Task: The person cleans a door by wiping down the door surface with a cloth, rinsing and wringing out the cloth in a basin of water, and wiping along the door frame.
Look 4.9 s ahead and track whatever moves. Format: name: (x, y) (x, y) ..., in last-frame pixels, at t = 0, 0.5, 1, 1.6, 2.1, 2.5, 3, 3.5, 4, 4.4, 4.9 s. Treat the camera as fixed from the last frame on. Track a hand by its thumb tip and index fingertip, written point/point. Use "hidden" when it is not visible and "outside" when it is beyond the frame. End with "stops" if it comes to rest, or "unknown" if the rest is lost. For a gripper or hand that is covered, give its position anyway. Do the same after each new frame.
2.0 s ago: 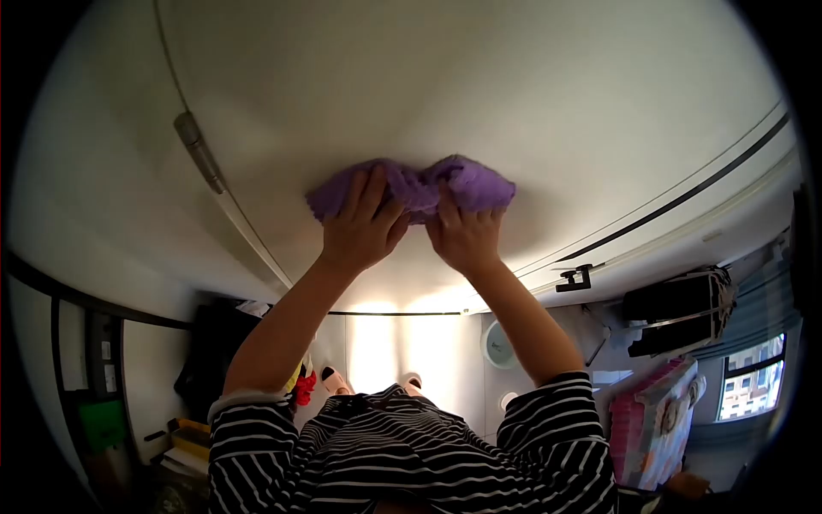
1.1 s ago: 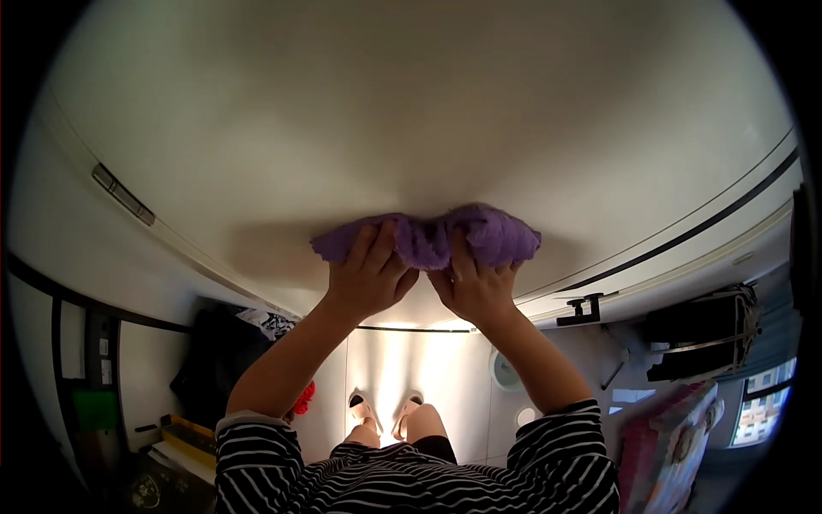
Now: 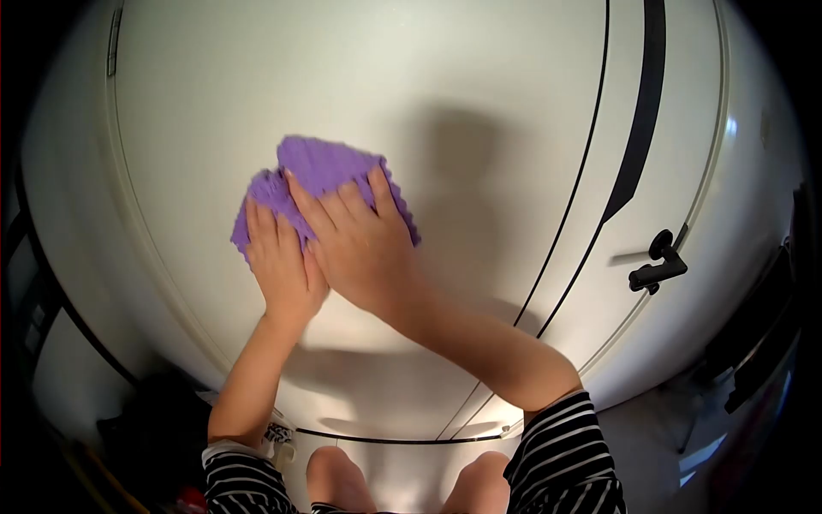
purple cloth: (315, 186) (479, 181) (476, 75) (480, 198) (618, 196) (601, 205) (646, 190) (590, 286) (587, 249) (593, 293) (634, 284)
left hand: (310, 241)/(282, 201) (456, 227)/(469, 185) (460, 127)/(462, 72) (446, 248)/(467, 203) (607, 224)/(635, 199) (569, 241)/(600, 208) (631, 211)/(661, 201) (584, 317)/(611, 297) (562, 281)/(589, 251) (583, 311)/(604, 293) (615, 303)/(641, 275)
right hand: (316, 237)/(298, 177) (483, 216)/(501, 170) (488, 117)/(523, 52) (479, 240)/(516, 190) (601, 227)/(635, 211) (585, 234)/(629, 204) (629, 220)/(657, 212) (567, 312)/(591, 299) (570, 280)/(595, 256) (571, 312)/(604, 296) (640, 289)/(671, 267)

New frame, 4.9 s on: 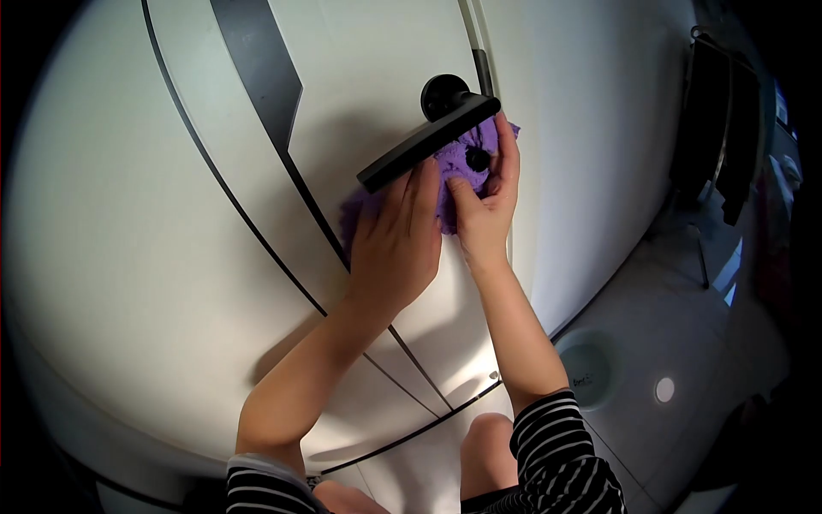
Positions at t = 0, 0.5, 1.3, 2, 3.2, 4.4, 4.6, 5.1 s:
purple cloth: (437, 180) (475, 180) (453, 196) (364, 236) (282, 355) (88, 320) (143, 367) (67, 311)
left hand: (431, 220)/(428, 164) (448, 180)/(464, 120) (441, 250)/(453, 204) (351, 283)/(345, 238) (294, 382)/(275, 355) (112, 344)/(82, 317) (169, 388)/(142, 371) (88, 332)/(62, 309)
right hand: (456, 178)/(496, 118) (465, 197)/(491, 162) (474, 209)/(492, 151) (387, 245)/(428, 190) (302, 368)/(271, 349) (107, 338)/(67, 315) (156, 386)/(120, 375) (81, 318)/(46, 291)

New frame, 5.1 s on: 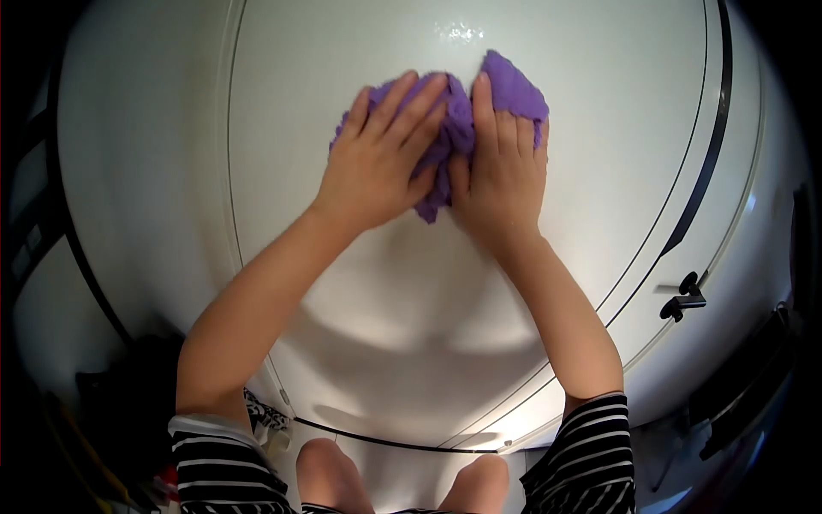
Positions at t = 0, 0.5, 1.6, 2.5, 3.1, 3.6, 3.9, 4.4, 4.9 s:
purple cloth: (452, 122) (369, 249) (289, 280) (351, 304) (432, 327) (490, 231) (536, 269) (492, 338) (595, 289)
left hand: (426, 161)/(437, 107) (358, 284)/(354, 240) (289, 307)/(268, 276) (344, 325)/(334, 297) (418, 348)/(424, 321) (474, 257)/(472, 208) (519, 295)/(535, 257) (475, 356)/(481, 334) (583, 308)/(604, 280)
right hand: (467, 152)/(484, 82) (389, 276)/(367, 232) (303, 308)/(270, 276) (368, 330)/(345, 303) (439, 352)/(435, 325) (499, 264)/(505, 217) (537, 297)/(557, 263) (497, 360)/(500, 333) (581, 316)/(616, 288)

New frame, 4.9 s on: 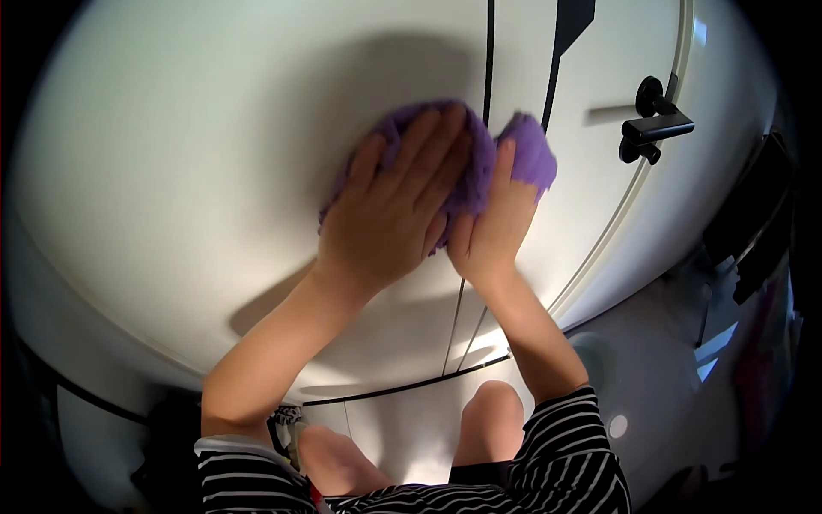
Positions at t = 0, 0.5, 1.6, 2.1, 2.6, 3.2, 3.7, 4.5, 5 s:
purple cloth: (456, 161) (453, 207) (576, 196) (614, 172) (575, 245) (539, 244) (557, 204) (566, 190) (542, 289)
left hand: (439, 203)/(454, 140) (435, 257)/(436, 211) (552, 230)/(579, 190) (596, 198)/(620, 162) (554, 266)/(578, 241) (519, 272)/(542, 240) (525, 231)/(549, 191) (551, 223)/(554, 186) (523, 305)/(545, 288)
right hand: (465, 208)/(501, 142) (453, 248)/(465, 181) (563, 222)/(596, 181) (604, 194)/(643, 160) (566, 261)/(600, 233) (530, 268)/(555, 229) (545, 222)/(602, 182) (556, 207)/(590, 160) (540, 288)/(561, 275)

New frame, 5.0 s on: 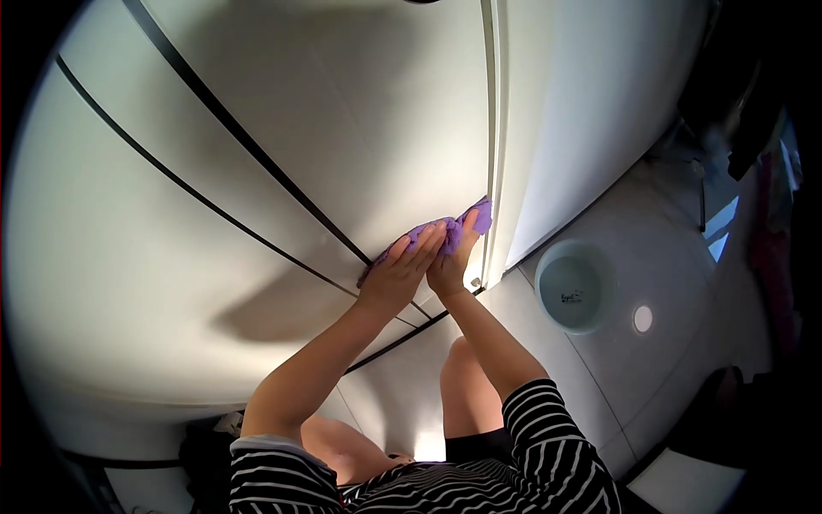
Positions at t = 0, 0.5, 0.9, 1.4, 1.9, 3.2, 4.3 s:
purple cloth: (439, 234) (438, 195) (455, 250) (410, 349) (371, 377) (217, 294) (242, 346)
left hand: (418, 260)/(439, 233) (417, 226)/(430, 192) (441, 270)/(458, 249) (373, 332)/(372, 327) (338, 389)/(342, 383) (214, 325)/(209, 308) (245, 361)/(241, 347)
right hand: (438, 232)/(464, 208) (435, 199)/(476, 162) (459, 258)/(478, 233) (438, 354)/(429, 329) (394, 374)/(390, 352) (242, 291)/(226, 275) (259, 350)/(238, 345)

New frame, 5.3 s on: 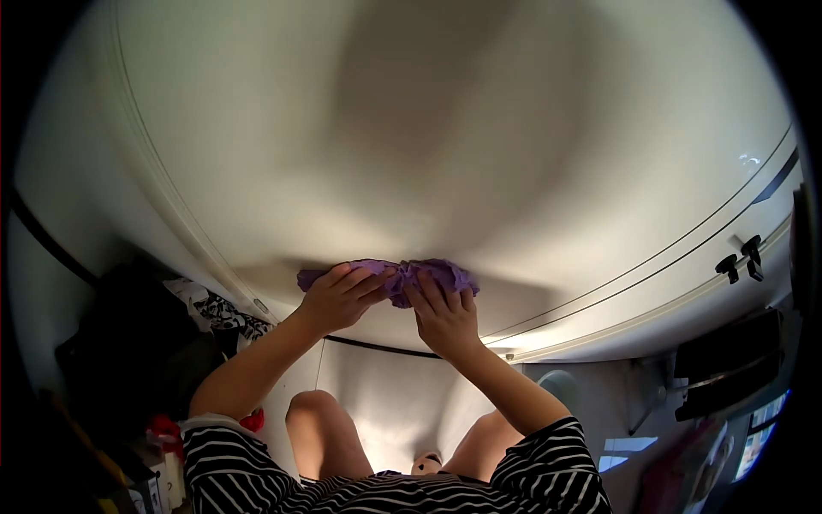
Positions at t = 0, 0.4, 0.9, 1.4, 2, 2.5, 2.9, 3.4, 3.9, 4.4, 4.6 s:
purple cloth: (394, 279) (384, 68) (334, 276) (229, 138) (268, 124) (223, 213) (237, 245) (244, 259) (248, 273) (340, 300) (296, 281)
left hand: (375, 294)/(382, 288) (350, 121)/(368, 69) (328, 294)/(326, 287) (248, 182)/(220, 149) (293, 180)/(285, 140) (248, 224)/(218, 216) (275, 247)/(250, 240) (264, 261)/(240, 256) (266, 275)/(242, 273) (366, 311)/(350, 290) (329, 286)/(306, 279)
right hand: (423, 301)/(407, 279) (404, 134)/(418, 31) (359, 303)/(340, 279) (225, 195)/(196, 140) (262, 157)/(261, 60) (209, 252)/(193, 226) (232, 282)/(213, 260) (242, 289)/(228, 265) (258, 299)/(238, 283) (333, 321)/(317, 302) (291, 309)/(270, 291)

